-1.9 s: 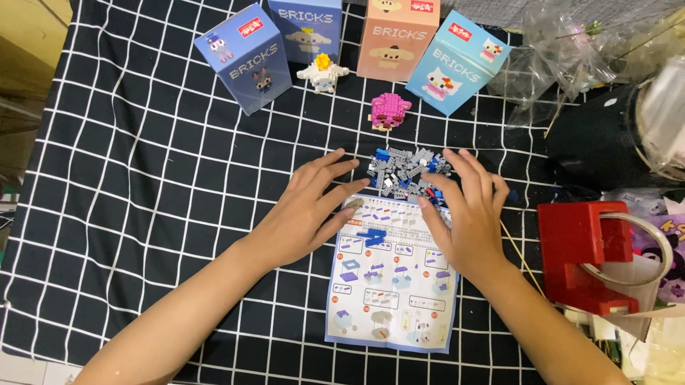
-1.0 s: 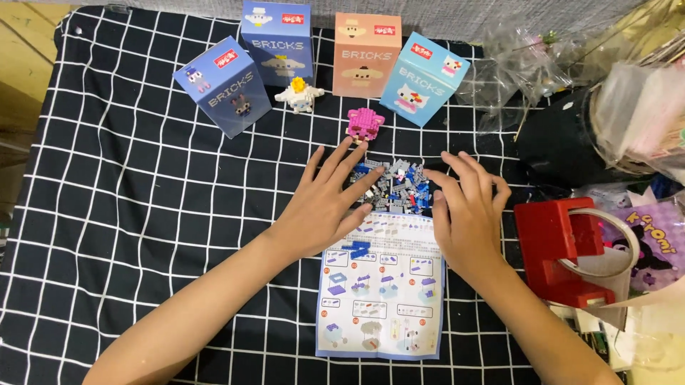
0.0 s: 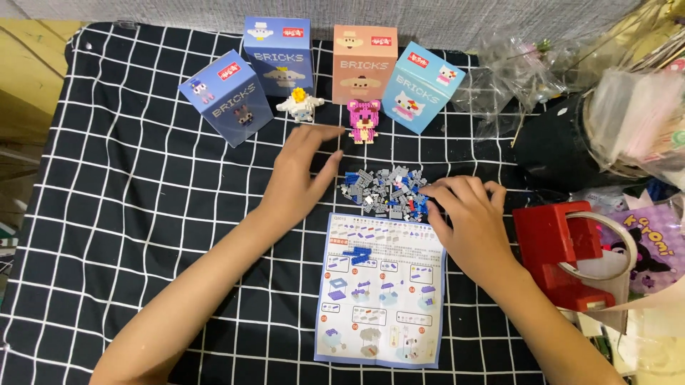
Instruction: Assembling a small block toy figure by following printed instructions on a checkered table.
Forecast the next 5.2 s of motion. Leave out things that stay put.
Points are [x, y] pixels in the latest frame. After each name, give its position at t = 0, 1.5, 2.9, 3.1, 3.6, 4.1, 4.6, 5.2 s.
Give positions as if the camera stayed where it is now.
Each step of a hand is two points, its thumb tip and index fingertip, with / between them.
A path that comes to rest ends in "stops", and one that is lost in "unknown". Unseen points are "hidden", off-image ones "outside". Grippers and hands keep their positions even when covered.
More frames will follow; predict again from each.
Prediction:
small light blue brick: hidden hidden hidden hidden [428, 197] [382, 261] [374, 265] [375, 263]
left hand: [339, 152]/[345, 132] [363, 131]/[360, 105] [361, 129]/[359, 101] [362, 129]/[359, 97] [362, 132]/[356, 91] [357, 132]/[356, 105] [360, 134]/[355, 93] [348, 124]/[354, 95]
right hand: [430, 206]/[421, 197] [428, 203]/[419, 197] [426, 209]/[425, 203] [425, 209]/[425, 204] [430, 205]/[431, 198] [385, 273]/[381, 262] stops

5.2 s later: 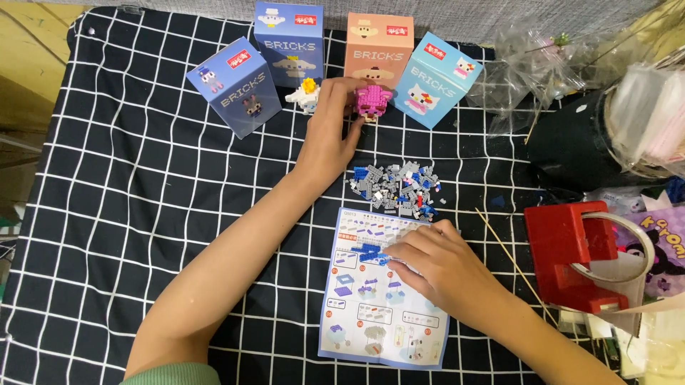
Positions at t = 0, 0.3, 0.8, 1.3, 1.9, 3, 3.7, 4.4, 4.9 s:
small blue brick: hidden hidden hidden hidden hidden hidden [350, 184] [345, 185] [355, 204]
left hand: [359, 117]/[367, 86] [355, 116]/[365, 86] [354, 115]/[369, 83] [355, 114]/[376, 89] [344, 184]/[366, 186] [352, 184]/[358, 173] [345, 188]/[348, 178] [344, 189]/[351, 184] [371, 228]/[367, 219]
right hand: [392, 269]/[386, 256] [404, 262]/[397, 246] [415, 215]/[405, 203] [424, 204]/[419, 193] [429, 200]/[420, 192] [457, 189]/[444, 174] [444, 212]/[439, 209] [437, 217]/[428, 207] [418, 197]/[407, 168]

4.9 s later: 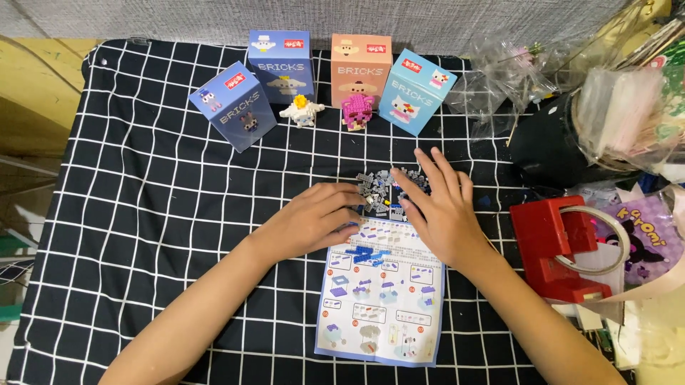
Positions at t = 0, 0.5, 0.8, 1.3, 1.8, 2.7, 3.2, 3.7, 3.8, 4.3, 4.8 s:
small blue brick: [348, 208] [358, 225] stops
left hand: [361, 229]/[357, 221] [360, 228]/[359, 219] [331, 190]/[348, 190] [328, 190]/[348, 190] [332, 193]/[352, 192] [320, 198]/[329, 209] [326, 203]/[322, 213] [342, 213]/[352, 211] [339, 212]/[351, 210] [335, 210]/[345, 209] [337, 201]/[342, 203]
right hand: [405, 199]/[393, 172] [408, 200]/[411, 194] [413, 201]/[411, 193] [406, 205]/[399, 189] [409, 200]/[399, 192] [401, 222]/[391, 205] [397, 217]/[392, 206] [402, 208]/[393, 203] [400, 208]/[393, 205] [404, 210]/[391, 210] [412, 207]/[391, 205]

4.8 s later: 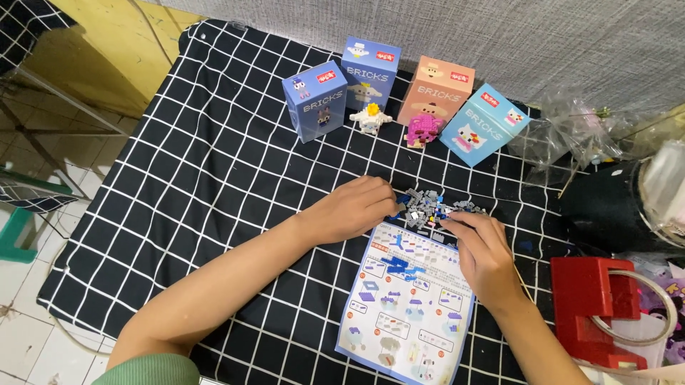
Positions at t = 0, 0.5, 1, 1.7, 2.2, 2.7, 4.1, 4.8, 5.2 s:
left hand: [389, 208]/[394, 211] [393, 207]/[394, 213] [379, 268]/[386, 253] [371, 309]/[379, 265] [368, 308]/[384, 259] [368, 299]/[381, 255] [366, 263]/[351, 250] [368, 269]/[350, 253] [368, 271]/[352, 254]
right hand: [461, 231]/[441, 224] [464, 225]/[449, 220] [480, 254]/[479, 238] [476, 252]/[475, 242] [488, 248]/[492, 235] [483, 253]/[488, 239] [486, 256]/[478, 251] [481, 256]/[473, 227] [488, 241]/[484, 219]

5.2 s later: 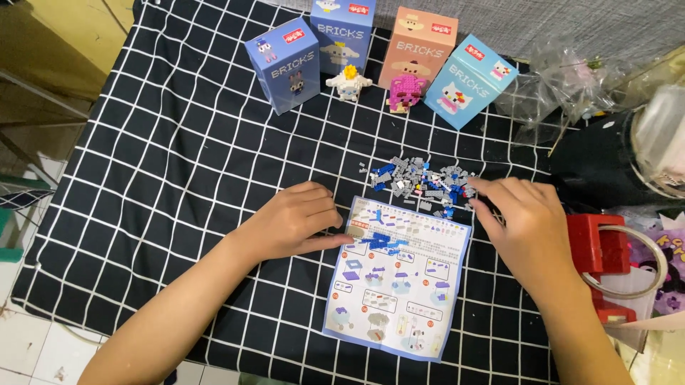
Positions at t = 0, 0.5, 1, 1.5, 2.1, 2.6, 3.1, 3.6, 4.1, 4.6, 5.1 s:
left hand: [352, 243]/[335, 227] [363, 273]/[360, 232] [365, 289]/[369, 247] [367, 289]/[369, 247] [368, 288]/[369, 241] [367, 288]/[368, 241] [367, 287]/[369, 241] [366, 277]/[366, 237] [358, 236]/[368, 225] [356, 239]/[368, 225] [358, 242]/[368, 229]
right hand: [476, 204]/[471, 182] [468, 202]/[470, 180] [442, 211]/[436, 208] [437, 207]/[437, 198] [465, 203]/[464, 201] [477, 195]/[475, 189] [478, 179]/[470, 174] [462, 180]/[464, 178] [468, 174]/[469, 174] [435, 195]/[435, 194] [442, 193]/[441, 191]

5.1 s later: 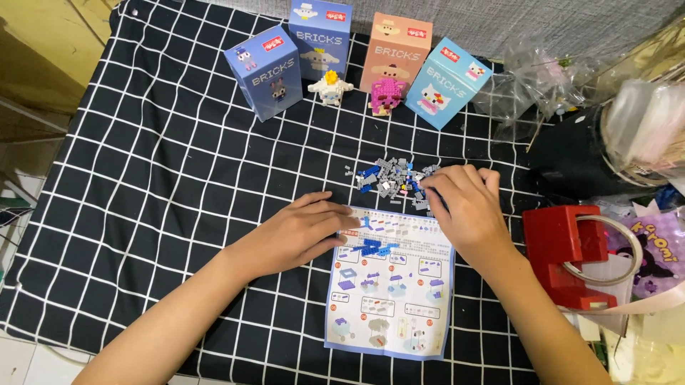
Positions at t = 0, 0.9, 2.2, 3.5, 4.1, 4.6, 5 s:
dark blue brick assembly: [369, 247] [369, 247] [368, 247] [373, 270] stops
left hand: [346, 245]/[356, 232] [342, 241]/[353, 227] [344, 241]/[355, 227] [332, 207]/[341, 198] [329, 203]/[339, 192] [335, 205]/[359, 188] [338, 193]/[364, 177]
right hand: [427, 193]/[425, 190] [416, 206]/[393, 193] [388, 258]/[385, 253] [417, 201]/[398, 185] [411, 203]/[408, 199] [437, 186]/[423, 182] [436, 182]/[416, 170]

